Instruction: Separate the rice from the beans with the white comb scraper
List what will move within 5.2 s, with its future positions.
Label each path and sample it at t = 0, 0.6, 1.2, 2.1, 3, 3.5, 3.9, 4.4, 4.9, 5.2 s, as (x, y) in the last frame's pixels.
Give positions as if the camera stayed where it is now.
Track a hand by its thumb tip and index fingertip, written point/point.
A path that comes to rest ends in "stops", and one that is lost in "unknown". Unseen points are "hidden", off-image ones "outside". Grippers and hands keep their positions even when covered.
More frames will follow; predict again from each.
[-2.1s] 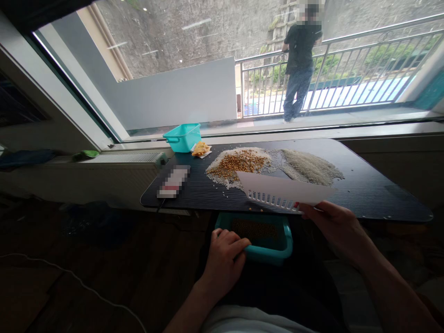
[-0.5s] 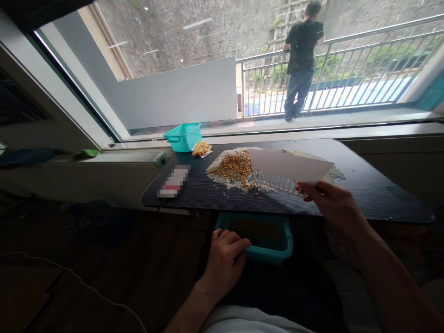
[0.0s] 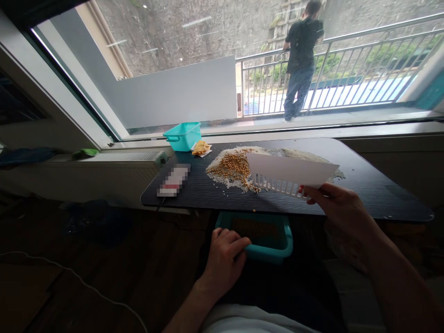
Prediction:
white comb scraper: (289, 174) (290, 177) (288, 178) (285, 180) (236, 195) (281, 194) (301, 174) (291, 179) (281, 193) (276, 200)
teal plastic tub with beans: (255, 235) (252, 234) (254, 235) (249, 234) (240, 233) (253, 235) stops
left hand: (241, 246)/(251, 246) (239, 245)/(250, 243) (241, 245)/(251, 245) (238, 242)/(248, 243) (227, 241)/(235, 242) (238, 246)/(248, 248) stops
right hand: (301, 188)/(302, 192) (303, 190)/(307, 197) (302, 190)/(303, 196) (299, 193)/(299, 198) (255, 196)/(251, 196) (296, 205)/(295, 207) (311, 190)/(308, 189) (303, 190)/(302, 193) (298, 205)/(294, 204) (295, 210)/(291, 208)

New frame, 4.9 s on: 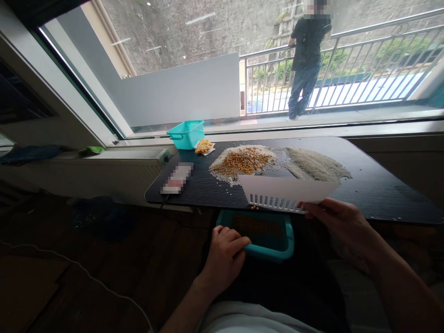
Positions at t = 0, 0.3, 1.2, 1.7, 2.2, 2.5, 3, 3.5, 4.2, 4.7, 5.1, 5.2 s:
white comb scraper: (284, 192) (279, 199) (303, 172) (302, 160) (298, 165) (291, 168) (302, 168) (287, 168) (279, 172) (282, 172) stops
right hand: (302, 204)/(298, 204) (299, 209)/(295, 208) (309, 189)/(307, 192) (311, 174)/(310, 178) (306, 178)/(306, 181) (300, 178)/(301, 182) (311, 181)/(311, 184) (295, 178)/(297, 183) (292, 183)/(294, 187) (297, 185)/(297, 189) stops

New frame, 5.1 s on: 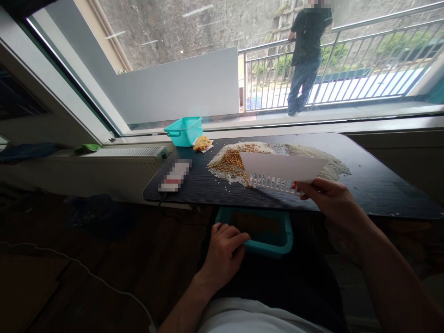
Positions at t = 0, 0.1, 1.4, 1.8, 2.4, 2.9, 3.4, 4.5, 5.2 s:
white comb scraper: (280, 171) (282, 171) (277, 174) (265, 179) (256, 192) (234, 181) hidden (276, 162) (280, 175)
teal plastic tub with beans: (254, 231) (253, 231) (253, 230) (252, 230) (249, 230) (240, 229) (243, 229) (253, 231) (253, 231)
left hand: (241, 241)/(251, 240) (241, 241)/(251, 241) (241, 241)/(250, 241) (240, 239)/(249, 240) (237, 239)/(246, 240) (228, 237)/(236, 238) (233, 238)/(242, 240) (238, 243)/(250, 242) (240, 243)/(251, 243)
right hand: (294, 183)/(294, 186) (297, 183)/(295, 186) (294, 185)/(295, 189) (283, 189)/(282, 190) (276, 201)/(273, 202) (251, 188)/(249, 191) unknown

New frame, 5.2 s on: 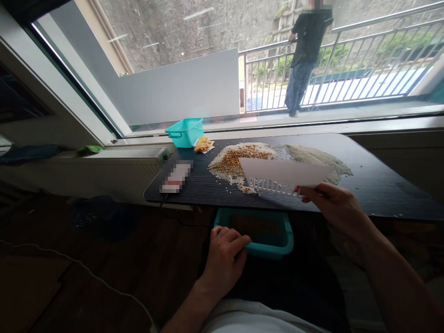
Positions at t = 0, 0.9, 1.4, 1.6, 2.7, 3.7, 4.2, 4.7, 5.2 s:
white comb scraper: (282, 176) (278, 174) (279, 176) (278, 177) (273, 179) (269, 193) (275, 181) (285, 171) (271, 168)
right hand: (299, 187)/(296, 189) (294, 184)/(294, 188) (295, 186)/(295, 189) (294, 188)/(293, 190) (292, 189)/(291, 191) (291, 202)/(285, 201) (292, 194)/(291, 198) (295, 183)/(295, 188) (286, 180)/(286, 186)

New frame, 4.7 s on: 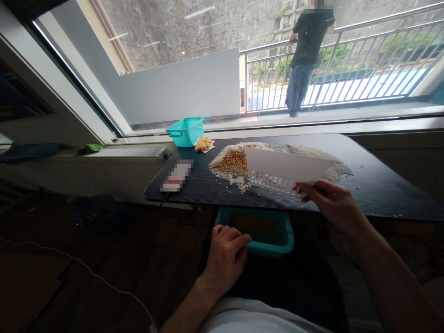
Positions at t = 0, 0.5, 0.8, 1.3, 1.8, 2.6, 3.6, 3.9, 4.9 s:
white comb scraper: (285, 170) (271, 168) (269, 168) (268, 170) (264, 171) (253, 181) (251, 185) (244, 183) (243, 179)
teal plastic tub with beans: (255, 231) (255, 231) (255, 231) (256, 230) (255, 231) (256, 231) (246, 231) (240, 229) (236, 227)
left hand: (242, 242)/(252, 242) (242, 243)/(253, 242) (242, 243)/(253, 242) (242, 243)/(253, 242) (242, 243)/(253, 242) (243, 243)/(253, 241) (232, 241)/(244, 241) (226, 241)/(238, 240) (225, 239)/(234, 239)
right hand: (295, 183)/(295, 188) (286, 180)/(286, 185) (285, 180)/(284, 184) (284, 180)/(281, 184) (280, 180)/(277, 185) (273, 185)/(271, 186) (270, 192)/(268, 193) (260, 192)/(260, 195) (256, 192)/(256, 194)

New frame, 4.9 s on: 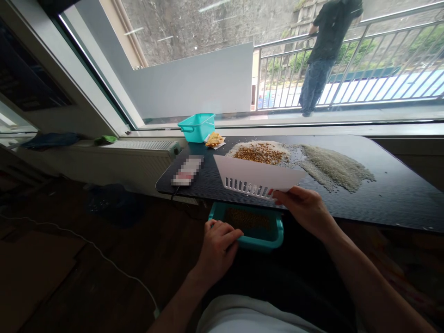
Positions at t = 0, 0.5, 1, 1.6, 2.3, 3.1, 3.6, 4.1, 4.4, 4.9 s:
white comb scraper: (257, 178) (311, 184) (265, 180) (331, 167) (311, 163) (292, 160) (287, 167) (303, 158) (312, 166) (356, 175)
teal plastic tub with beans: (246, 226) (247, 226) (263, 230) (262, 230) (263, 229) (263, 230) (267, 230) (265, 228) (265, 227) (298, 241)
left hand: (234, 236)/(244, 237) (234, 236)/(246, 237) (250, 242)/(262, 242) (248, 241)/(261, 242) (248, 241)/(262, 241) (248, 242)/(261, 241) (251, 240)/(264, 240) (252, 240)/(263, 234) (253, 239)/(264, 236) (279, 243)/(289, 244)
right hand: (271, 192)/(269, 194) (321, 202)/(318, 204) (280, 194)/(280, 205) (337, 184)/(335, 191) unknown

